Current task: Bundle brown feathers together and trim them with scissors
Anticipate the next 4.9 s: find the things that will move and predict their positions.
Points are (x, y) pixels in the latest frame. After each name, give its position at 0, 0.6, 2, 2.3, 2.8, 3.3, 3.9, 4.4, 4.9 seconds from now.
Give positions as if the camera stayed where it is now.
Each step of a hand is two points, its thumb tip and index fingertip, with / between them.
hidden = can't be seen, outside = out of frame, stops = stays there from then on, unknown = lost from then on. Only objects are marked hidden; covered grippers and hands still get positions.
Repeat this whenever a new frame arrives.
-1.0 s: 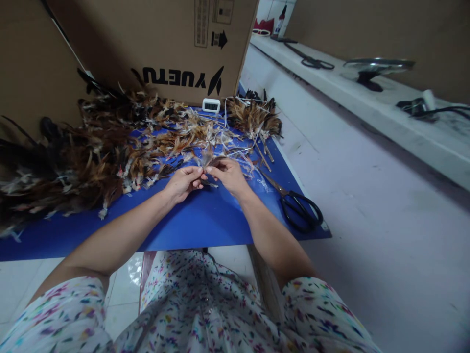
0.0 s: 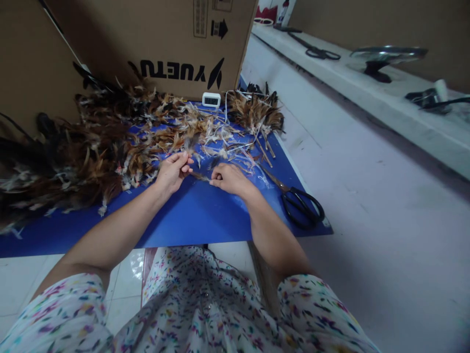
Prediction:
small bundle of brown feathers: (192, 144) (185, 139) (210, 158) (210, 157) (209, 158) (211, 159) (211, 159) (213, 157) (187, 137)
left hand: (191, 151)/(189, 157) (183, 147)/(183, 153) (206, 165)/(201, 170) (207, 166)/(202, 170) (206, 165)/(203, 171) (206, 166)/(203, 171) (208, 168)/(205, 174) (207, 170)/(205, 172) (190, 149)/(186, 153)
right hand: (212, 182)/(214, 183) (212, 170)/(213, 167) (209, 163)/(212, 169) (211, 164)/(215, 171) (209, 164)/(214, 169) (205, 164)/(209, 166) (204, 163)/(207, 171) (205, 164)/(208, 169) (213, 164)/(209, 162)

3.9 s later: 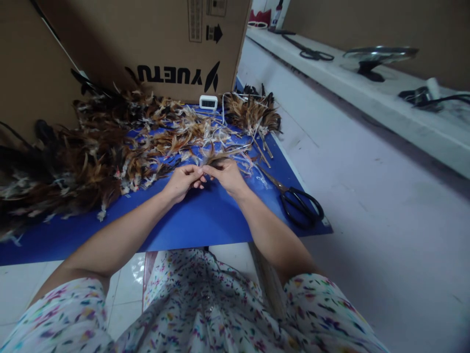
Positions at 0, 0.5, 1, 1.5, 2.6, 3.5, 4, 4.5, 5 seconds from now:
small bundle of brown feathers: (209, 161) (211, 159) (185, 140) (173, 140) (195, 141) (194, 149) (188, 147) (187, 146) (190, 150)
left hand: (206, 170)/(203, 176) (205, 172)/(203, 175) (188, 152)/(184, 156) (178, 147)/(176, 151) (191, 157)/(188, 158) (192, 158)/(189, 160) (190, 155)/(185, 158) (189, 155)/(185, 159) (193, 159)/(189, 162)
right hand: (201, 166)/(205, 173) (203, 167)/(206, 171) (212, 166)/(207, 164) (194, 166)/(196, 164) (198, 153)/(201, 153) (191, 158)/(193, 159) (223, 161)/(219, 161) (215, 166)/(214, 166) (210, 166)/(205, 161)

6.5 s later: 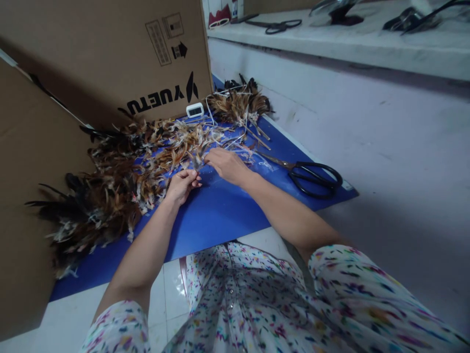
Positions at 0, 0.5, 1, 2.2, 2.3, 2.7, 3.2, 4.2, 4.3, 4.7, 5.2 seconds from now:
small bundle of brown feathers: (198, 162) (199, 162) (200, 162) (180, 156) (180, 156) (180, 156) (185, 156) (207, 165) stops
left hand: (199, 172)/(198, 176) (201, 174)/(198, 177) (201, 174)/(199, 177) (184, 163)/(182, 169) (184, 163)/(182, 169) (184, 164)/(184, 169) (189, 167)/(188, 171) (203, 178)/(202, 183) stops
right hand: (207, 162)/(204, 165) (206, 165)/(203, 170) (206, 167)/(203, 171) (217, 157)/(213, 157) (216, 155)/(212, 156) (214, 151)/(213, 153) (207, 147)/(215, 147) (202, 169)/(205, 164) (202, 169)/(205, 165) (204, 171)/(206, 168) (202, 172)/(205, 170)

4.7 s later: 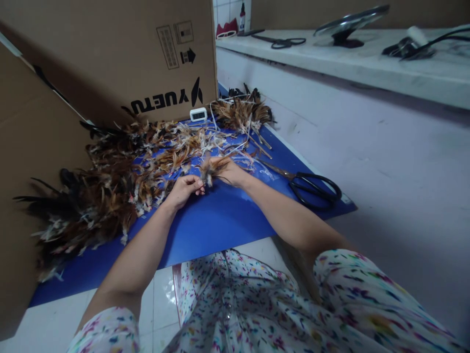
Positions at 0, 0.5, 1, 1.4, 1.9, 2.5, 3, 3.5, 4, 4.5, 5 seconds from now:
small bundle of brown feathers: (208, 171) (208, 171) (201, 163) (196, 160) (195, 160) (201, 161) (202, 161) (203, 161) (202, 164) (195, 160) (197, 162)
left hand: (204, 183)/(202, 188) (205, 183)/(202, 187) (200, 179)/(197, 182) (198, 177)/(195, 180) (197, 175)/(194, 179) (202, 175)/(196, 180) (202, 175)/(198, 180) (203, 176)/(198, 180) (202, 177)/(200, 180) (198, 172)/(194, 175) (199, 172)/(196, 176)
right hand: (206, 176)/(208, 173) (204, 177)/(207, 174) (218, 156)/(213, 155) (233, 153)/(227, 153) (238, 147)/(229, 142) (207, 162)/(211, 151) (203, 163)/(211, 147) (203, 163)/(209, 147) (199, 172)/(202, 171) (204, 165)/(208, 169) (202, 168)/(201, 167)

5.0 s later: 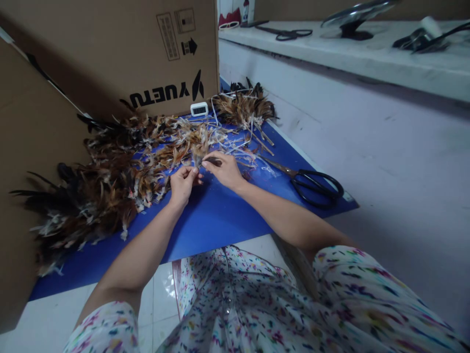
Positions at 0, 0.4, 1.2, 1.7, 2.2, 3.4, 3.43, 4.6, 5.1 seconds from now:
right hand: (203, 164)/(202, 162) (203, 163)/(202, 163) (204, 164)/(200, 164) (203, 160)/(201, 161) (226, 134)/(225, 139) (223, 151)/(220, 152) (223, 151)/(220, 152) (206, 165)/(202, 168) (207, 165)/(201, 168)

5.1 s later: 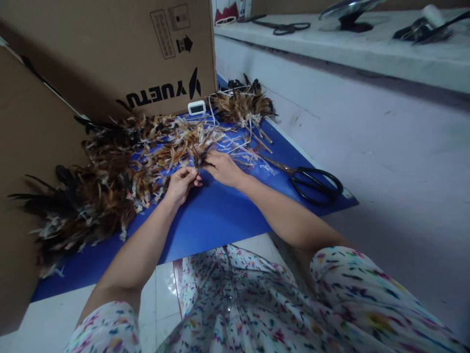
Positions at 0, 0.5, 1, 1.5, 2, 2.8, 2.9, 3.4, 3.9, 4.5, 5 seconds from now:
right hand: (204, 164)/(198, 168) (205, 165)/(199, 169) (204, 165)/(197, 169) (204, 166)/(198, 171) (204, 166)/(202, 170) (202, 168)/(202, 160) (201, 168)/(202, 162) (203, 166)/(202, 158) (204, 167)/(204, 159) (205, 157)/(204, 152) (245, 136)/(247, 134)

